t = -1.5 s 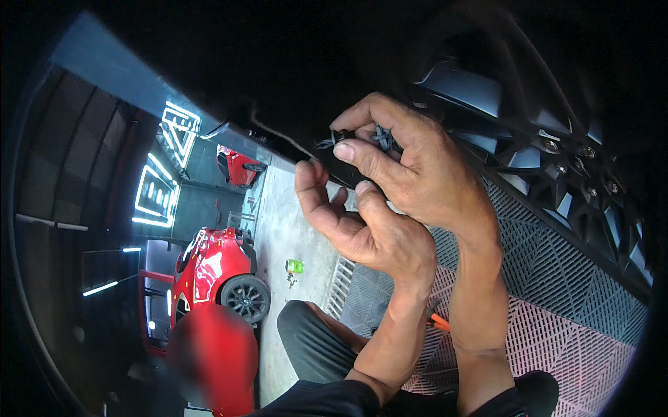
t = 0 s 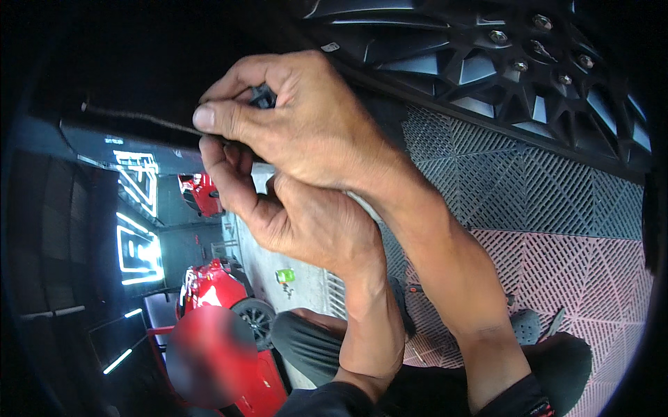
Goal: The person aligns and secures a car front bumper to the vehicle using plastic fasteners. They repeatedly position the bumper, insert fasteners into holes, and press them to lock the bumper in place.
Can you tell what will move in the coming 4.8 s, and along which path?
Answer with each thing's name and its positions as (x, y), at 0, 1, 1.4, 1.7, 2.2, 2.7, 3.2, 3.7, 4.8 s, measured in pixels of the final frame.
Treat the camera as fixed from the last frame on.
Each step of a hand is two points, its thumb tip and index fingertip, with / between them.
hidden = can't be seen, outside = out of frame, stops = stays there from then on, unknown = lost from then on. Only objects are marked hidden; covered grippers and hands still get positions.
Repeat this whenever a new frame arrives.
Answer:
black plastic push fastener: hidden (191, 123) (195, 125) (200, 126) hidden hidden hidden hidden (206, 113)
bunch of spare plastic fasteners: (262, 97) (248, 113) (262, 115) (268, 96) (254, 70) (258, 84) hidden hidden (250, 81)
blue-grey car front bumper: (146, 154) (133, 158) (155, 159) (161, 158) (158, 153) (158, 150) (179, 115) (171, 111) hidden
left hand: (271, 147)/(218, 137) (278, 163)/(205, 161) (266, 191)/(225, 172) (201, 176)/(186, 174) (191, 159)/(178, 170) (195, 164)/(179, 170) (267, 117)/(148, 164) (256, 114)/(142, 163) unknown
right hand: (205, 118)/(211, 118) (205, 125)/(210, 123) (210, 141)/(205, 121) (214, 128)/(209, 113) (204, 132)/(216, 110) (200, 136)/(231, 117) (219, 117)/(220, 82) (220, 102)/(201, 89) (221, 133)/(225, 103)

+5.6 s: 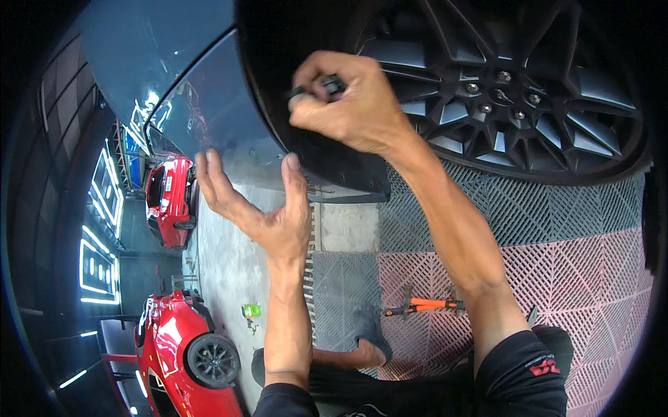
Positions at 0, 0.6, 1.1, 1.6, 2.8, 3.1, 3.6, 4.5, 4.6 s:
black plastic push fastener: (297, 96) (290, 184) (252, 222) (248, 253) (253, 261) (253, 259) stops
bunch of spare plastic fasteners: (333, 85) (357, 175) (305, 222) (281, 255) hidden hidden hidden (288, 250) (288, 250)
blue-grey car front bumper: (219, 120) (241, 139) stops
left hand: (295, 160)/(214, 150) (278, 194)/(272, 173) (246, 236)/(239, 220) (240, 258)/(236, 242) (250, 264)/(251, 248) (247, 265)/(250, 250) (258, 265)/(241, 258) (255, 264)/(249, 249) (256, 264)/(250, 249)
right hand: (297, 102)/(305, 93) (313, 193)/(294, 171) (267, 229)/(249, 211) (261, 246)/(239, 241) (264, 259)/(240, 259) (265, 265)/(246, 255) (270, 262)/(251, 251) (267, 262)/(245, 252) (268, 262)/(245, 252)

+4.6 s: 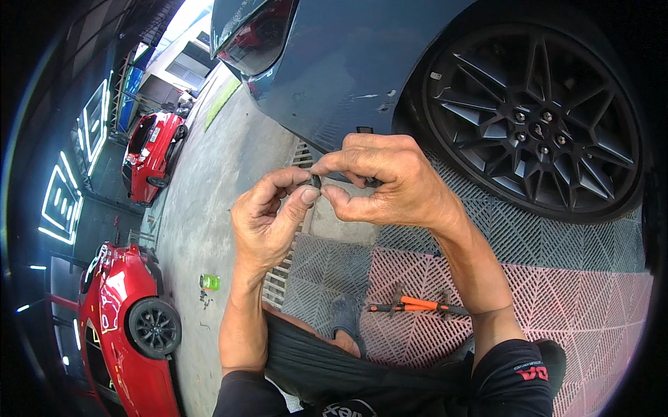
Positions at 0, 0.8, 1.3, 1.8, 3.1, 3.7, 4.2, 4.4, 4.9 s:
black plastic push fastener: (314, 180) (317, 181) (319, 181) (320, 185) hidden hidden hidden hidden (338, 176)
left hand: (312, 194)/(306, 177) (320, 189)/(326, 178) (306, 180)/(320, 178) (310, 183)/(322, 182) (283, 182)/(287, 189) (288, 169)/(285, 171) (296, 171)/(304, 169) (334, 178)/(339, 167) (351, 188)/(346, 182)
right hand: (334, 192)/(318, 170) (327, 196)/(323, 179) (331, 195)/(320, 172) (336, 194)/(319, 177) (310, 206)/(313, 193) (314, 197)/(307, 181) (330, 186)/(326, 179) (341, 187)/(335, 174) (349, 186)/(340, 164)

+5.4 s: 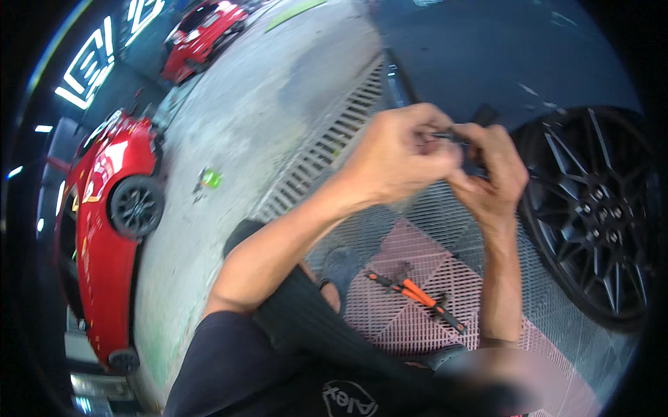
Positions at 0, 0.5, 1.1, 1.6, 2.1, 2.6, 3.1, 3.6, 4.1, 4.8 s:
black plastic push fastener: (447, 136) (446, 133) (448, 140) (438, 146) (438, 152) (438, 159) (440, 159) (420, 139) (413, 173) (362, 176)
bunch of spare plastic fasteners: hidden hidden hidden (497, 160) (483, 175) (480, 175) (477, 172) hidden hidden hidden
left hand: (449, 150)/(448, 137) (439, 143)/(444, 121) (449, 138)/(442, 144) (437, 150)/(431, 152) (427, 166)/(426, 153) (429, 171)/(429, 158) (427, 171)/(427, 156) (402, 131)/(400, 139) (403, 155)/(400, 159) (366, 187)/(366, 177)
right hand: (451, 152)/(462, 127) (453, 148)/(466, 137) (453, 148)/(468, 141) (473, 145)/(476, 127) (449, 171)/(444, 143) (451, 176)/(447, 151) (452, 174)/(452, 150) (428, 173)/(439, 153) (427, 200)/(433, 179) (432, 221)/(434, 215)

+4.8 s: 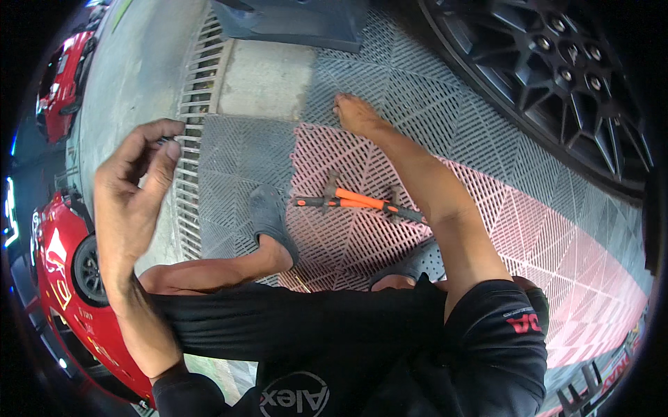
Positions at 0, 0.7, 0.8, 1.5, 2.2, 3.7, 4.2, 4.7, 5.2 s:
left hand: (175, 150)/(177, 134) (180, 179)/(174, 172) (180, 168)/(175, 168) unknown
right hand: (339, 112)/(339, 105) (287, 117)/(282, 101) (281, 114)/(275, 98) unknown

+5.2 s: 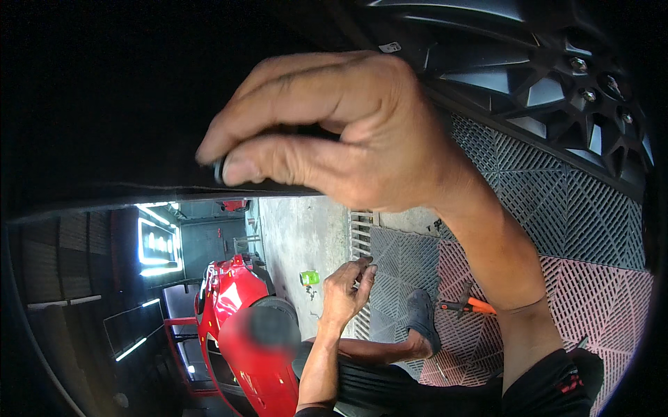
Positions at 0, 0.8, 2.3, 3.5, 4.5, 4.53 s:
black plastic push fastener: (219, 170) (314, 18) hidden (232, 134) (222, 151) (222, 150)
blue-grey car front bumper: (157, 203) (141, 188) (144, 205) (166, 194) (131, 203) (131, 203)
left hand: (370, 269)/(366, 258) (398, 137)/(274, 186) (393, 214)/(351, 212) (368, 190)/(360, 173) (358, 213)/(371, 195) (356, 214)/(369, 195)
right hand: (234, 170)/(219, 158) (307, 17)/(272, 6) (298, 270)/(286, 220) (234, 123)/(238, 122) (212, 155)/(232, 127) (212, 155)/(234, 125)

